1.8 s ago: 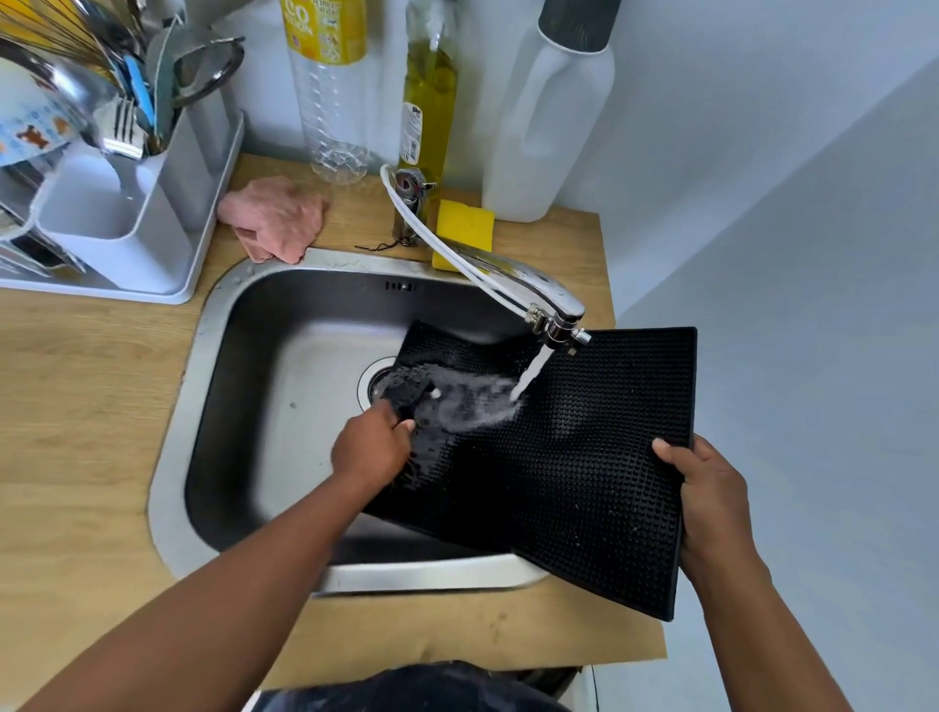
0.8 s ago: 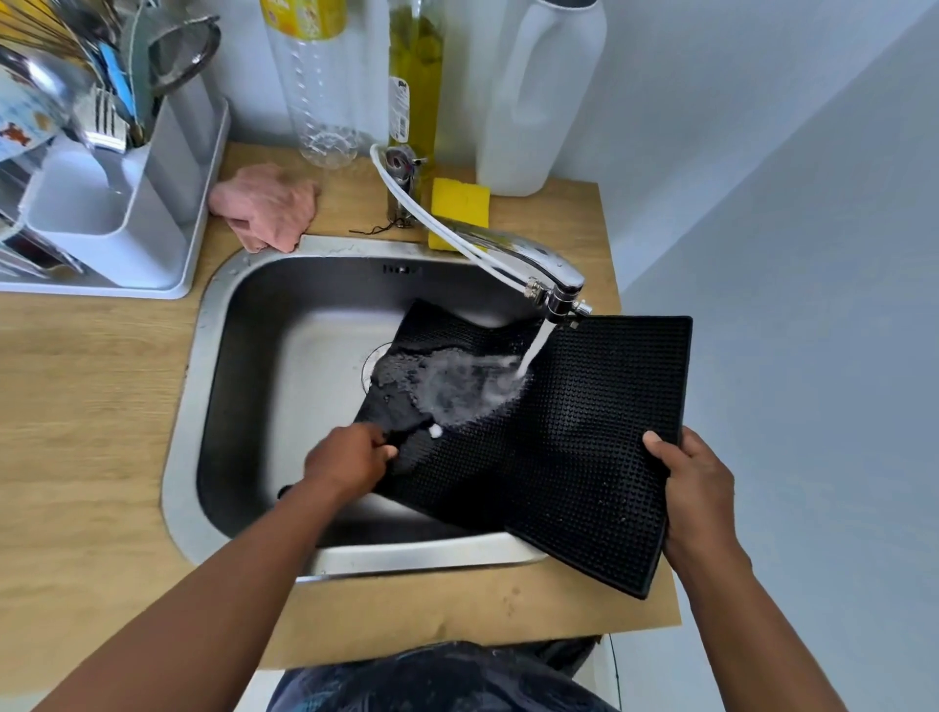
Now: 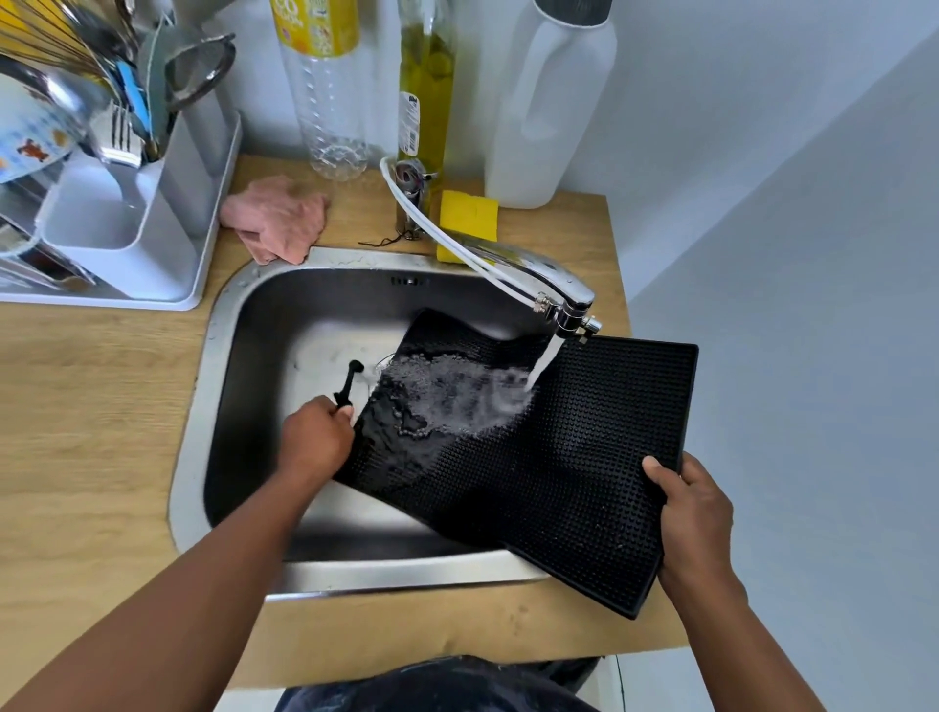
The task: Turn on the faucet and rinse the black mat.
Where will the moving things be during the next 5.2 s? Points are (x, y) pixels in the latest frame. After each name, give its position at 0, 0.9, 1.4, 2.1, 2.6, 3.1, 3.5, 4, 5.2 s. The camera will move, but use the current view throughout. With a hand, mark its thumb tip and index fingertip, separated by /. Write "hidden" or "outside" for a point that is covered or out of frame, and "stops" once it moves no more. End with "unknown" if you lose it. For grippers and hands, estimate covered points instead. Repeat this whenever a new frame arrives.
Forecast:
black rubber mat: (528, 452) (525, 448) (558, 473) (541, 504) (524, 514) (516, 518) (526, 526) (513, 530) (504, 480)
small black cleaning brush: (339, 404) (468, 426) (426, 391) (490, 403) (469, 400) (422, 396) (489, 422) (451, 395) outside
left hand: (354, 408)/(348, 420) (477, 432)/(466, 443) (438, 396)/(429, 416) (497, 411)/(488, 427) (485, 400)/(476, 417) (428, 403)/(420, 414) (495, 426)/(481, 440) (452, 416)/(443, 428) outside
right hand: (645, 462)/(640, 444) (602, 336)/(648, 295) (690, 443)/(704, 452) (582, 387)/(592, 408) (602, 429)/(595, 432) (603, 432)/(599, 448) (597, 423)/(595, 446) stops

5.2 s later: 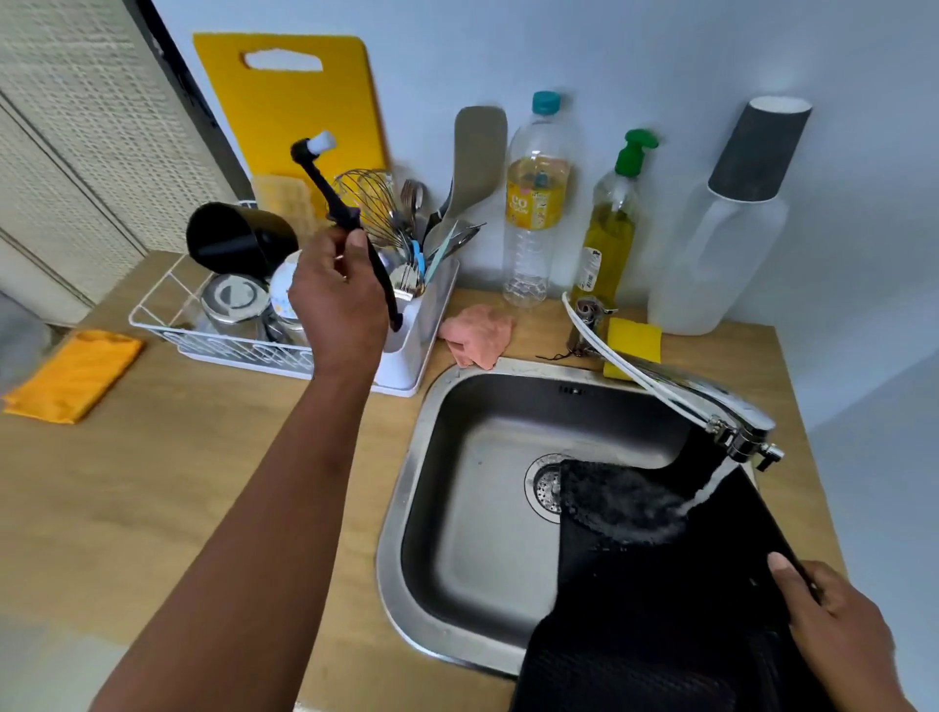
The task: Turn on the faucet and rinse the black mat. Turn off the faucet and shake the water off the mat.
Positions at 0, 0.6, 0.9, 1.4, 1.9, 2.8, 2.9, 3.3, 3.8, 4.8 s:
black rubber mat: (668, 602) (669, 594) (680, 617) (678, 641) (661, 688) (606, 489) (597, 440) (575, 433) (560, 416) (560, 422)
small black cleaning brush: (349, 223) (383, 295) stops
left hand: (349, 239)/(356, 245) (531, 317)/(533, 323) (621, 349)/(631, 331) (610, 380)/(630, 343) (591, 497)/(638, 470) (490, 396)/(482, 388) (488, 396)/(476, 388) (502, 404)/(481, 389) (466, 412)/(467, 381) (459, 441)/(461, 444)
right hand: (775, 554)/(770, 581) (775, 551)/(772, 586) (780, 554)/(784, 597) (775, 557)/(769, 572) (630, 540)/(637, 543) (752, 565)/(763, 578) (727, 531)/(737, 541) (688, 443)/(686, 448) (666, 431)/(663, 423) (662, 462)/(650, 459)

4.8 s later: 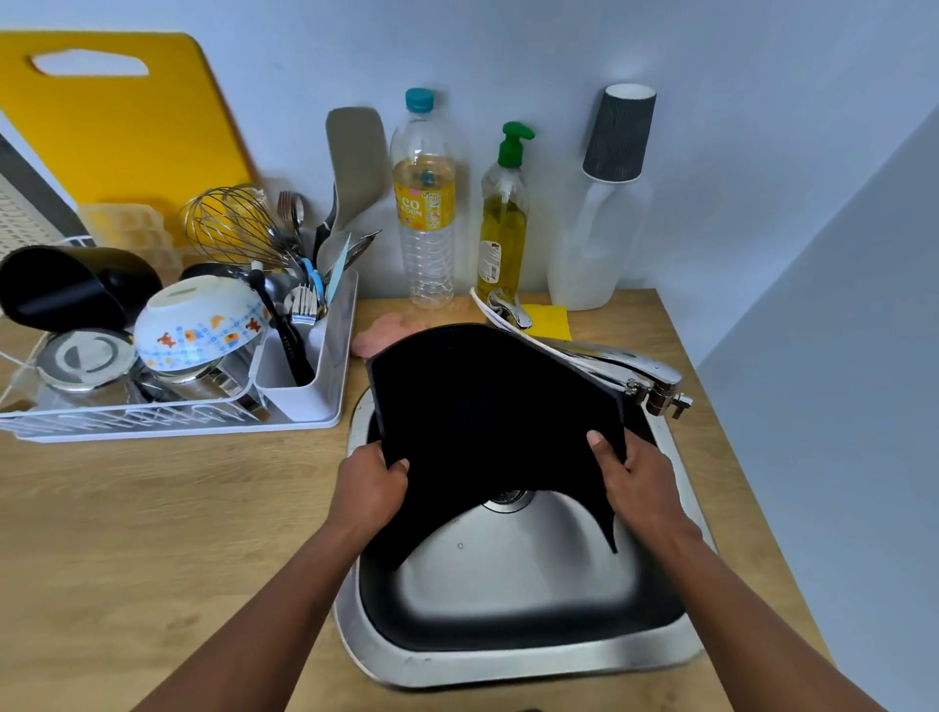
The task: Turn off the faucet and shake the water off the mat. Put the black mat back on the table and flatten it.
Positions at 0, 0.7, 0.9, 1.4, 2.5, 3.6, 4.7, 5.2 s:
black rubber mat: (496, 418) (498, 453) (508, 446) (531, 485) outside hidden hidden hidden
left hand: (399, 461)/(402, 465) (381, 496)/(391, 511) (383, 497)/(392, 508) (385, 513)/(393, 519) outside unknown
right hand: (595, 435)/(584, 435) (611, 456)/(599, 477) (619, 445)/(620, 482) (632, 435)/(635, 468) (435, 558)/(434, 544) unknown

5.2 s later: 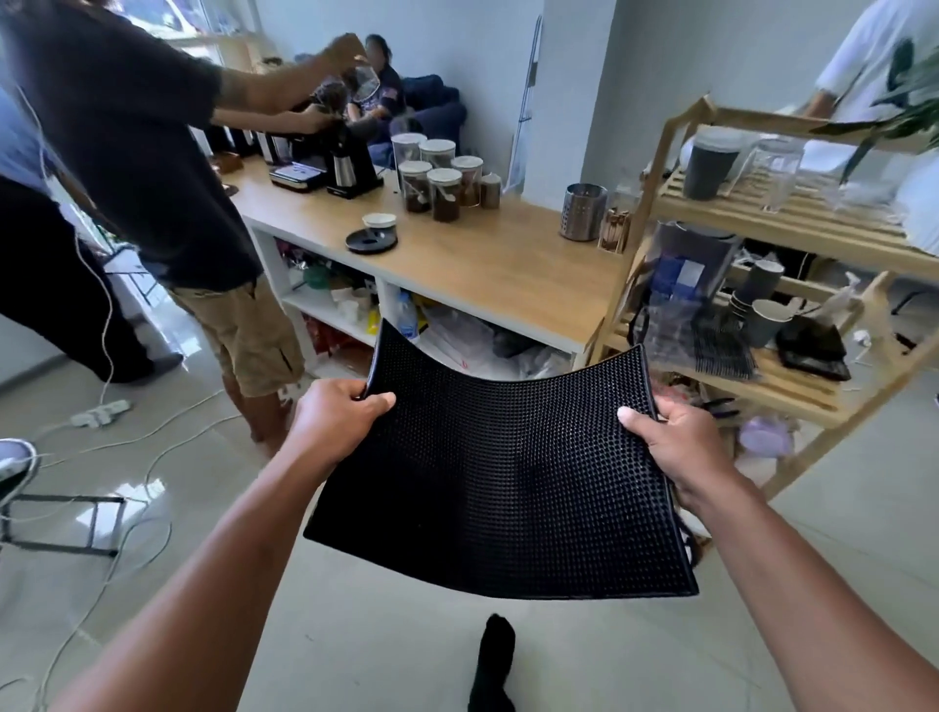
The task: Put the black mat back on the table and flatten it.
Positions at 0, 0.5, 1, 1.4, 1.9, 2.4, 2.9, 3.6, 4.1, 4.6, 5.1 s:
black rubber mat: (511, 482) (484, 325) (495, 279) (506, 257) (513, 264) (510, 259) (510, 258) (510, 263) (506, 266) stops
left hand: (392, 389)/(385, 401) (402, 267)/(395, 278) (434, 225)/(424, 236) (462, 206)/(459, 214) (460, 235)/(462, 234) (441, 249)/(439, 251) (433, 253)/(431, 253) (425, 264)/(427, 262) (421, 268)/(423, 265) stops
right hand: (615, 401)/(622, 393) (563, 278)/(564, 278) (568, 249)/(583, 253) (574, 236)/(588, 245) (578, 268)/(589, 273) (567, 294)/(590, 298) (561, 304)/(588, 302) (565, 310)/(588, 304) (561, 314)/(586, 306) (558, 319)/(583, 310) (557, 322)/(582, 314)

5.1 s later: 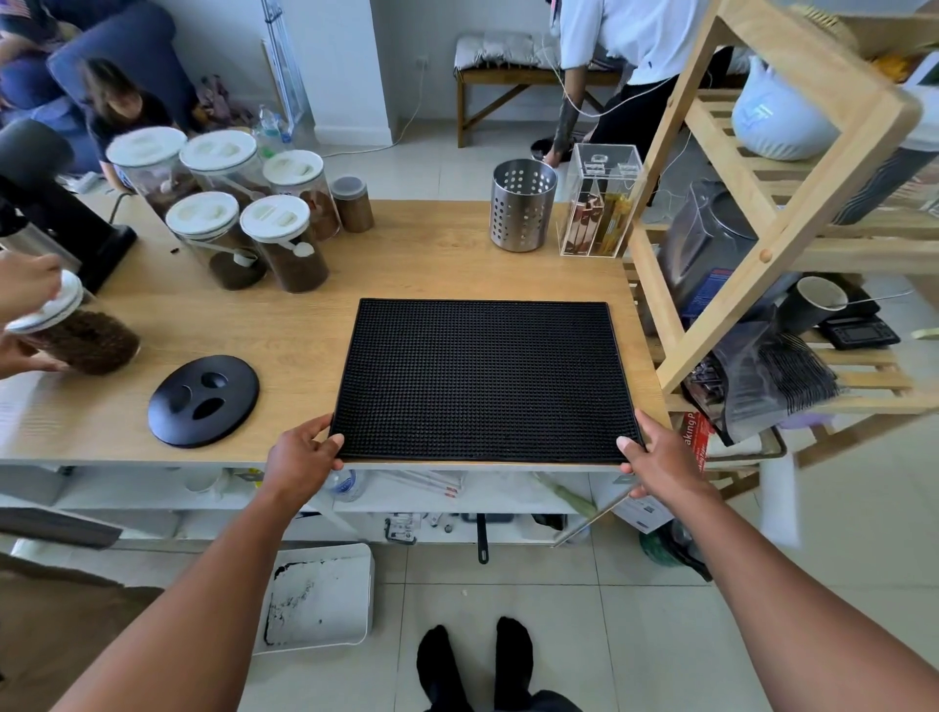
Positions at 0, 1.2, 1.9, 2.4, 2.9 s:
left hand: (338, 434)/(331, 415) (334, 446)/(328, 426) (433, 376)/(414, 347) (453, 392)/(426, 359) (453, 393)/(426, 362)
right hand: (624, 441)/(642, 405) (618, 441)/(642, 420) (533, 387)/(555, 358) (521, 399)/(549, 368) (519, 399)/(547, 372)

